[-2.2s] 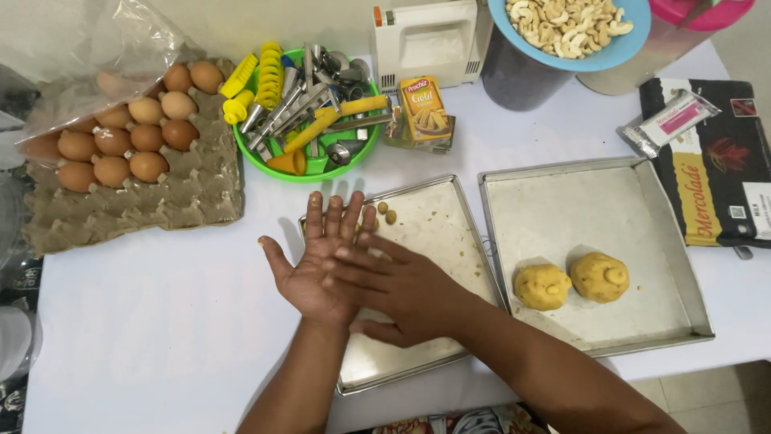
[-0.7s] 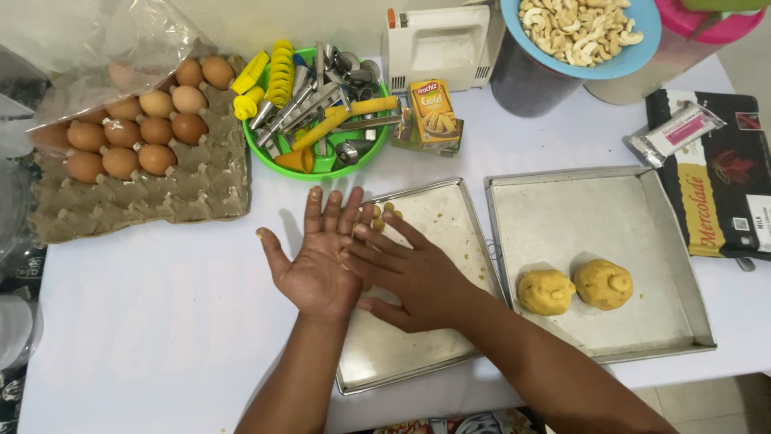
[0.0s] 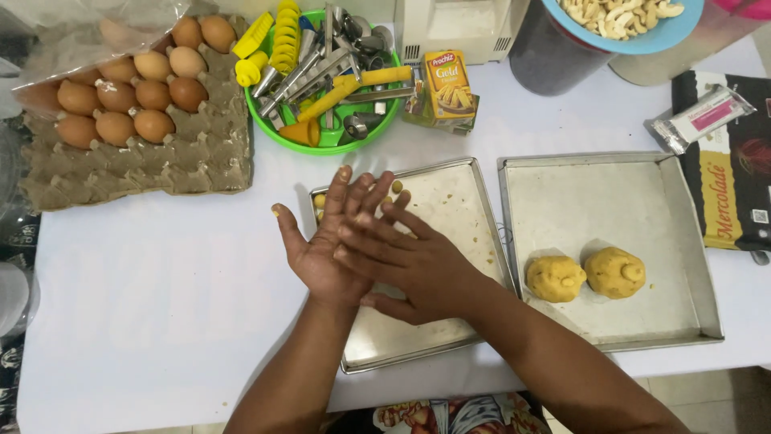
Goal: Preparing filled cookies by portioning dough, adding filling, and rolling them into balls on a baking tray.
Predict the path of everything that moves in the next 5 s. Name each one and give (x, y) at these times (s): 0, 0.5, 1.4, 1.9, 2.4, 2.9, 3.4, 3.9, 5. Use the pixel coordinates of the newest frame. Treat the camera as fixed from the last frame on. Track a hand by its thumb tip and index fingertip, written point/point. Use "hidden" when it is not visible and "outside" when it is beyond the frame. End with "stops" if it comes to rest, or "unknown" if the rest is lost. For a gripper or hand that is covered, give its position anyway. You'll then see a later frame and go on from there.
left hand: (275, 212)/(345, 167) (278, 210)/(343, 178) (285, 214)/(354, 173) (281, 212)/(347, 169) (276, 208)/(342, 163) (271, 203)/(334, 162) (282, 206)/(343, 165) (284, 214)/(353, 170) (260, 215)/(317, 171)
right hand: (357, 299)/(337, 256) (367, 289)/(350, 246) (366, 287)/(348, 236) (371, 273)/(354, 231) (370, 290)/(354, 253) (371, 303)/(348, 272) (366, 307)/(345, 274) (369, 282)/(351, 245) (373, 265)/(356, 234)

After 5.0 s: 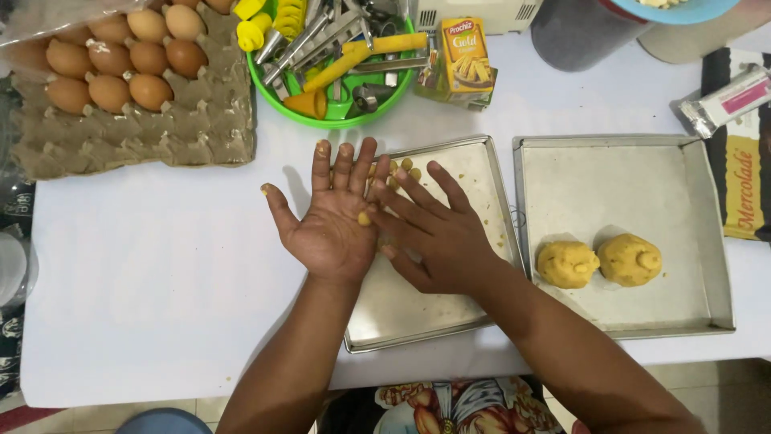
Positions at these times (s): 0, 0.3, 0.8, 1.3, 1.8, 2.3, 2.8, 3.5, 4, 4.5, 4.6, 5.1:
small yellow dough ball: (364, 218) (372, 225) (385, 237) (436, 171) (419, 193) stops
small yellow dough ball: hidden hidden hidden (421, 220) (421, 220) (421, 220) (421, 219) (431, 208) (447, 173) (433, 156) stops
left hand: (264, 190)/(325, 144) (289, 178)/(365, 147) (300, 180)/(385, 146) (240, 176)/(309, 126) (248, 177)/(318, 129) (251, 179)/(322, 131) stops
right hand: (382, 245)/(365, 212) (376, 280)/(350, 251) (389, 240)/(384, 231) (442, 180)/(439, 165) (424, 198)/(421, 182) (424, 226)/(418, 211) (428, 231)/(417, 211) (436, 218)/(434, 205) (444, 179)/(450, 170) (438, 186)/(434, 154) (438, 186)/(436, 155) (463, 182)/(454, 157)

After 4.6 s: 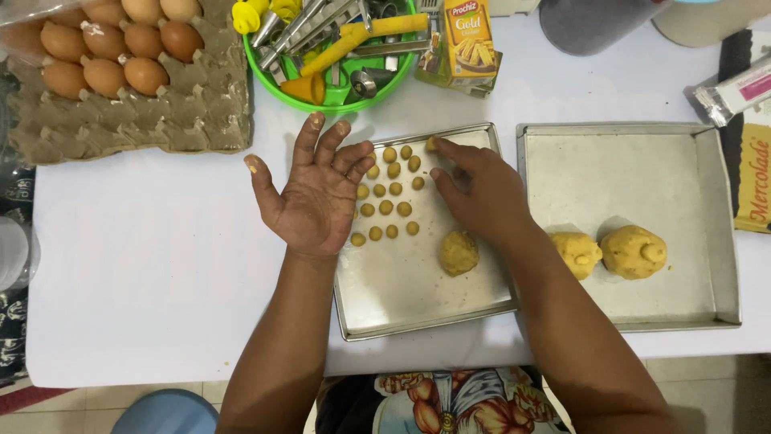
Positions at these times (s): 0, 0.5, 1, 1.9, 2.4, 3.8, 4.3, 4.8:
small yellow dough ball: (431, 145) (432, 149) (433, 150) (362, 225) hidden (402, 205) (418, 204) (422, 203)
left hand: (250, 165)/(320, 118) (250, 163)/(316, 118) (250, 165)/(316, 120) (279, 180)/(349, 127) (272, 174)/(344, 121) (231, 178)/(311, 127) (225, 170)/(300, 122) (217, 176)/(293, 132)
right hand: (437, 174)/(436, 143) (461, 170)/(453, 145) (437, 158)/(435, 140) (369, 272)/(356, 212) (356, 309)/(331, 262) (408, 212)/(409, 195) (427, 216)/(417, 198) (451, 207)/(434, 192)

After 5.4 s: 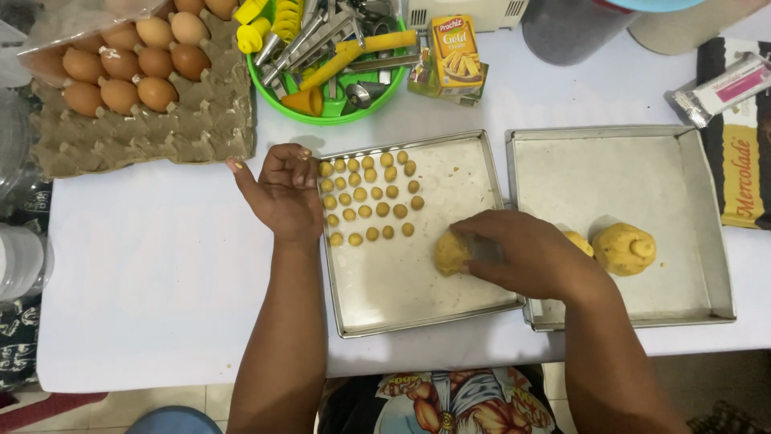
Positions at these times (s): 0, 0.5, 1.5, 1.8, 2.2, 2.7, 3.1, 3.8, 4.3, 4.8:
small piece of yellow dough: hidden hidden hidden hidden hidden hidden (480, 247) (445, 201) (446, 214) (442, 214)
left hand: (228, 168)/(306, 155) (231, 169)/(307, 152) (583, 357)/(631, 348) (643, 409)/(694, 404) (583, 355)/(606, 344) (581, 375)/(589, 363) (451, 232)/(452, 221) (433, 213)/(433, 186) (438, 218)/(441, 203) (440, 219)/(444, 204)
right hand: (475, 265)/(458, 230) (475, 259)/(469, 243) (480, 264)/(476, 247) (479, 249)/(470, 245) (479, 264)/(469, 239) (479, 273)/(466, 245) (481, 264)/(480, 248) (453, 210)/(445, 184) (451, 222)/(454, 208) (455, 218)/(448, 212)

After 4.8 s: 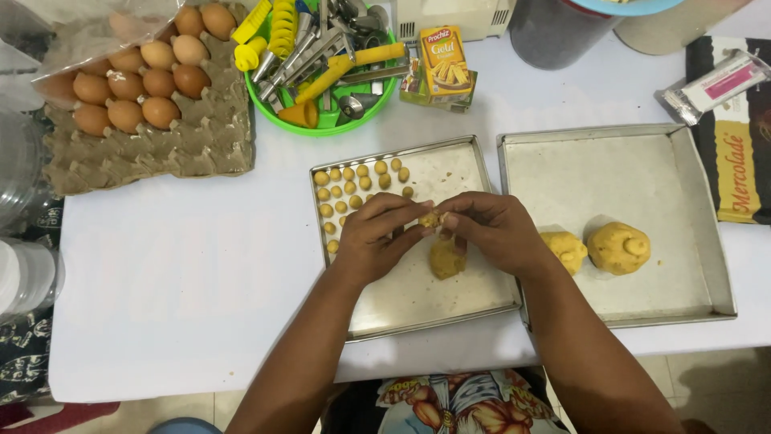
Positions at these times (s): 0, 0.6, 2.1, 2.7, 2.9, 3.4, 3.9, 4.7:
left hand: (428, 223)/(430, 208) (431, 229)/(431, 205) (421, 225)/(419, 198) (419, 218)/(419, 201) (416, 218)/(419, 199) (419, 228)/(417, 214) (393, 192)/(415, 194) (287, 198)/(347, 139)
right hand: (444, 222)/(437, 216) (441, 222)/(441, 214) (437, 219)/(429, 212) (442, 223)/(437, 207) (443, 228)/(443, 208) (435, 229)/(434, 207) (437, 228)/(436, 220) (393, 304)/(365, 266)

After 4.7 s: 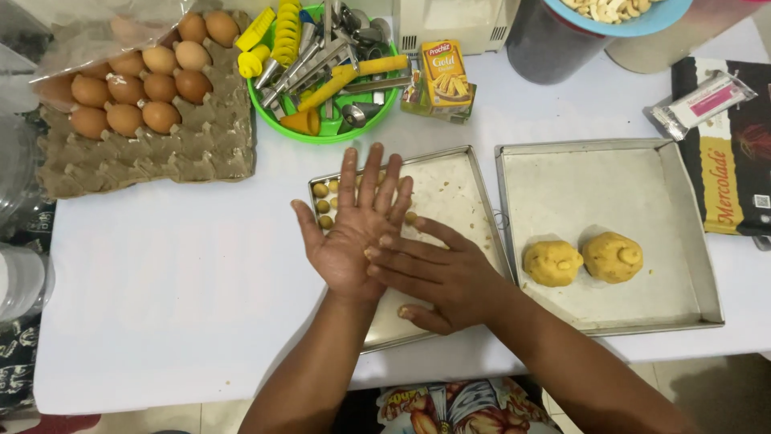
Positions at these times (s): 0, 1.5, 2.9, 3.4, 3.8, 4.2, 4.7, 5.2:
left hand: (291, 204)/(352, 148) (294, 207)/(351, 155) (295, 207)/(354, 158) (313, 206)/(380, 165) (309, 206)/(375, 162) (315, 205)/(381, 165) (320, 205)/(388, 167) (303, 206)/(364, 160)
right hand: (399, 310)/(370, 273) (401, 281)/(381, 242) (398, 305)/(370, 271) (386, 306)/(358, 267) (388, 299)/(361, 269) (387, 311)/(356, 279) (389, 288)/(369, 243) (398, 283)/(380, 243)

